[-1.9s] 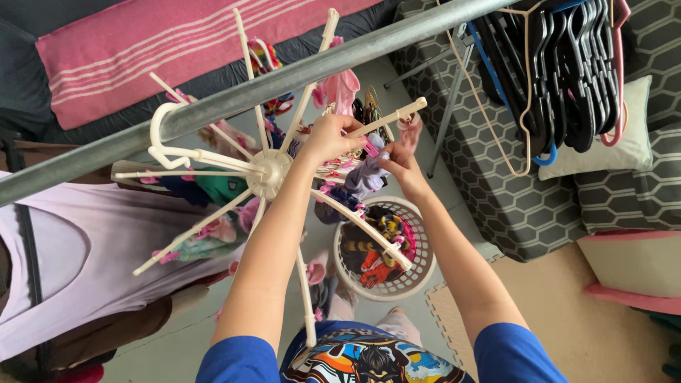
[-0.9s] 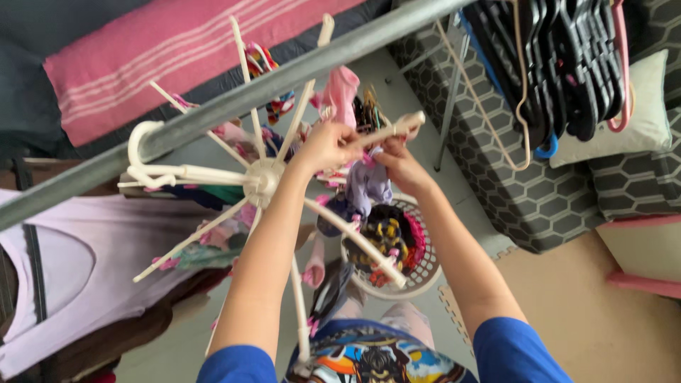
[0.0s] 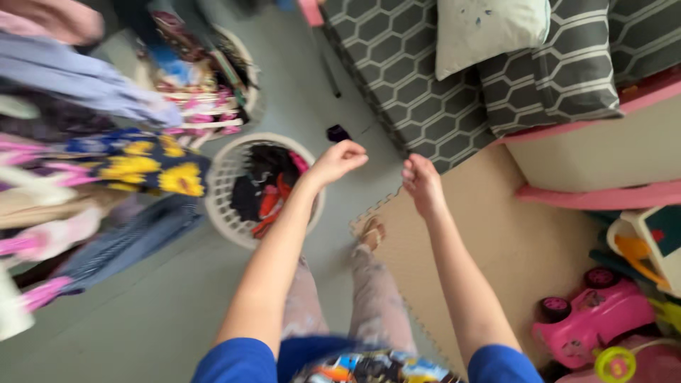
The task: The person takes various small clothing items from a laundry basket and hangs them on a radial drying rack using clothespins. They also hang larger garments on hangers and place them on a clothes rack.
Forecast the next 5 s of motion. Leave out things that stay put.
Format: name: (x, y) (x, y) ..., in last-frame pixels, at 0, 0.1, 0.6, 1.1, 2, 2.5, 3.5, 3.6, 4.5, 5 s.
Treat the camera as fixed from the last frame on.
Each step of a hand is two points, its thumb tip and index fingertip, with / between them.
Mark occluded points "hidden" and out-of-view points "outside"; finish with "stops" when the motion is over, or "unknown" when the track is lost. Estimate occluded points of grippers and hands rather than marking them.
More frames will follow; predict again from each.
dark purple sock: (338, 134) (338, 134) (345, 153) (351, 164) (336, 204) (331, 211) (183, 309) (185, 297) outside outside
white laundry basket with clothes: (264, 191) (264, 191) (264, 191) (264, 191) (268, 182) (288, 176) (283, 217) stops
left hand: (363, 157)/(360, 152) (352, 151)/(350, 151) (360, 173)/(356, 170) (362, 177)/(356, 175) (278, 221)/(276, 220) (278, 216)/(273, 214) (202, 300)/(189, 279) (161, 322)/(141, 300) (45, 300)/(34, 289) outside
right hand: (416, 158)/(413, 157) (414, 160)/(411, 161) (378, 178)/(374, 177) (376, 179)/(375, 178) (342, 195)/(343, 197) (345, 201)/(341, 198) (212, 266)/(210, 266) (195, 262)/(199, 268) outside outside

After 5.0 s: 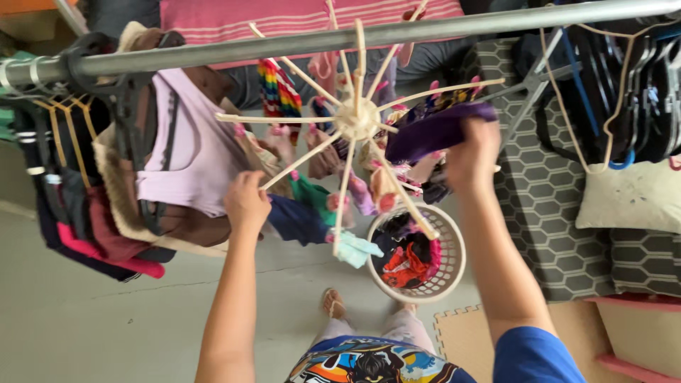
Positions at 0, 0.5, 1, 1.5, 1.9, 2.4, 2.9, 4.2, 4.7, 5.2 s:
open cream radial clip hanger: (358, 118) (333, 119) (331, 126) (337, 119) (335, 111) (357, 84) stops
dark purple sock: (436, 131) (443, 145) (366, 155) (367, 159) (370, 141) (377, 108) stops
pink patterned baby pants: hidden hidden hidden hidden hidden hidden hidden (433, 202) (459, 198) (501, 207)
left hand: (265, 187)/(264, 174) (381, 118)/(377, 93) (376, 118)/(373, 105) (379, 121)/(374, 106) (378, 119)/(374, 94) (497, 164)/(497, 146) (393, 243)/(389, 242) (434, 196)/(437, 202) (503, 175)/(494, 180) (496, 197)/(484, 187)
right hand: (472, 115)/(475, 109) (445, 135)/(439, 124) (374, 141)/(371, 135) (372, 136)/(371, 133) (377, 129)/(375, 122) (444, 178)/(433, 173) (444, 239)/(438, 241) (426, 231)/(425, 226) (450, 218)/(447, 212) (514, 225)/(528, 198)

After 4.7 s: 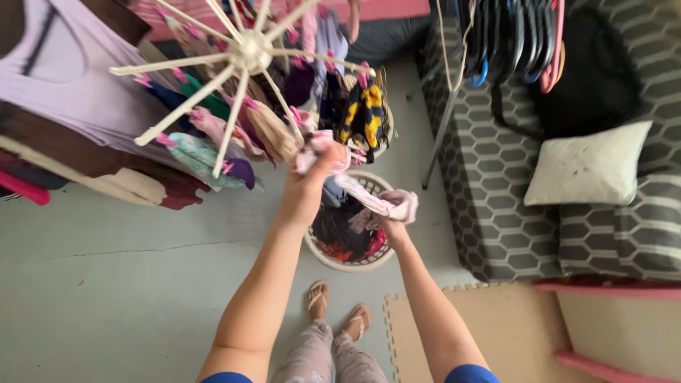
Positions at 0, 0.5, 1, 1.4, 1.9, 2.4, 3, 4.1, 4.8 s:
pink patterned baby pants: (356, 183) (381, 195) (396, 199) (408, 171) (392, 202) (392, 217) (470, 183) (426, 192) (367, 219)
left hand: (335, 154)/(340, 161) (377, 184)/(373, 172) (387, 164)/(383, 157) (360, 139)/(362, 136) (366, 174)/(365, 141) (386, 189)/(379, 174) (422, 179)/(430, 169) (382, 179)/(386, 178) (347, 191)/(345, 182)
right hand: (375, 207)/(375, 200) (390, 215)/(406, 187) (426, 202)/(428, 182) (496, 152)/(490, 138) (442, 177)/(453, 139) (429, 175)/(417, 182) (456, 177)/(468, 156) (402, 195)/(409, 171) (390, 192)/(388, 191)

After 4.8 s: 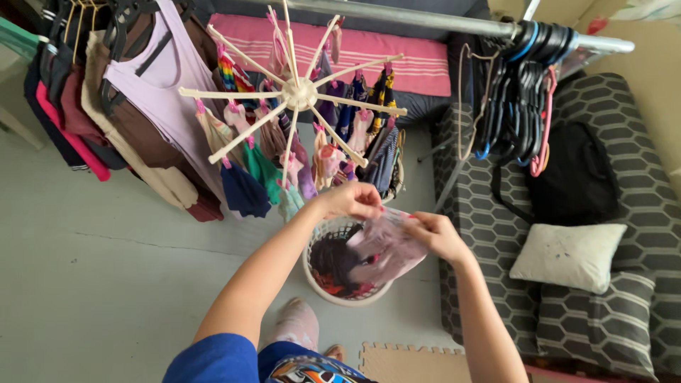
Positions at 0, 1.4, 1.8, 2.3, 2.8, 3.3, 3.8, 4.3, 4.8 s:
open cream radial clip hanger: (299, 94) (256, 104) (256, 97) (254, 82) (257, 89) (261, 86) (278, 91) (301, 142) (329, 95)
pink patterned baby pants: (387, 245) (393, 164) (336, 161) (320, 166) (317, 155) (300, 130) hidden hidden hidden
left hand: (375, 217)/(375, 211) (299, 110)/(290, 102) (309, 123)/(303, 116) (315, 120)/(311, 114) (319, 124)/(314, 120) (277, 99)/(267, 96) (270, 82)/(289, 96) (291, 123)/(303, 133) (334, 57)/(335, 72)
right hand: (411, 227)/(408, 226) (414, 131)/(417, 134) (334, 156)/(335, 155) (325, 146)/(325, 142) (329, 140)/(329, 135) (323, 129)/(321, 114) (283, 71)/(288, 12) (337, 141)/(339, 115) (371, 139)/(375, 121)

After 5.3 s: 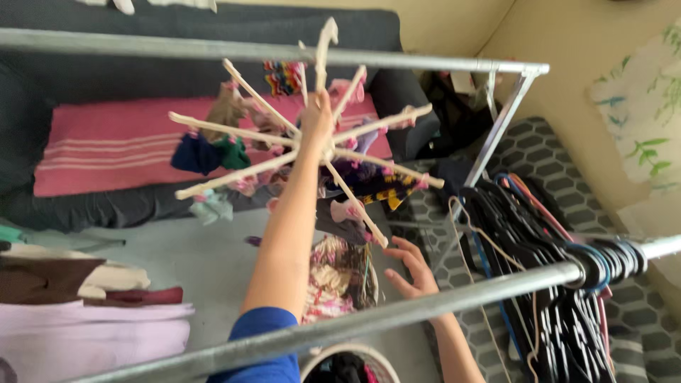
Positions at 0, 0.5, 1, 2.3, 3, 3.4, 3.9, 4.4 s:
open cream radial clip hanger: (317, 147) (318, 117) hidden hidden hidden hidden hidden hidden
folded cream clip hanger with pink pegs: hidden (355, 318) (355, 318) (319, 285) (316, 370) outside outside outside
left hand: (323, 94)/(325, 105) (324, 153)/(299, 132) (277, 302)/(272, 296) (308, 282)/(285, 262) (300, 379)/(257, 349) outside/(281, 382) outside outside
right hand: (385, 275)/(385, 254) (380, 289)/(381, 261) (394, 330)/(388, 320) (306, 334)/(302, 315) (335, 345)/(321, 347) (354, 357)/(353, 349) outside outside

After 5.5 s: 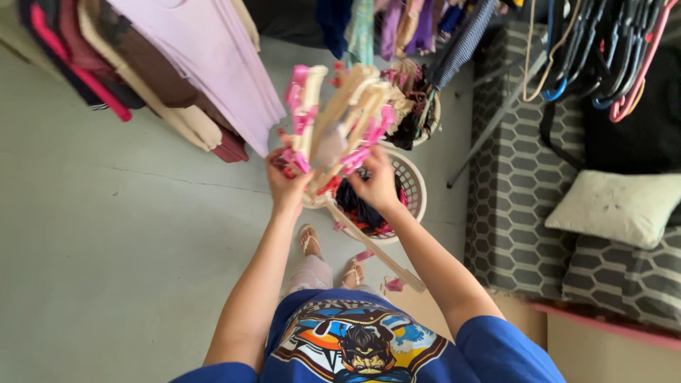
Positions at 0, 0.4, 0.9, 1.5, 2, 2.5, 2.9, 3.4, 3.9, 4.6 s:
folded cream clip hanger with pink pegs: (335, 133) (319, 143) (320, 93) (328, 65) (340, 67) (355, 56) (361, 68) (318, 52) (339, 89) (396, 124)
small white cloth: (332, 147) (358, 177) (378, 118) (378, 92) (370, 109) (363, 126) (357, 139) (384, 137) hidden hidden
left hand: (312, 172)/(287, 151) (296, 176)/(278, 156) (302, 123)/(288, 106) (304, 92)/(296, 74) (311, 86)/(297, 67) (324, 77)/(315, 57) (323, 82)/(310, 61) (291, 82)/(273, 61) (308, 117)/(295, 97) (351, 156)/(345, 129)
right hand: (349, 172)/(350, 159) (370, 188)/(367, 181) (382, 121)/(380, 116) (360, 111)/(379, 85) (344, 107)/(345, 102) (369, 95)/(362, 99) (362, 108)/(354, 108) (397, 106)/(402, 109) (344, 109)/(345, 96) (412, 143)/(409, 138)

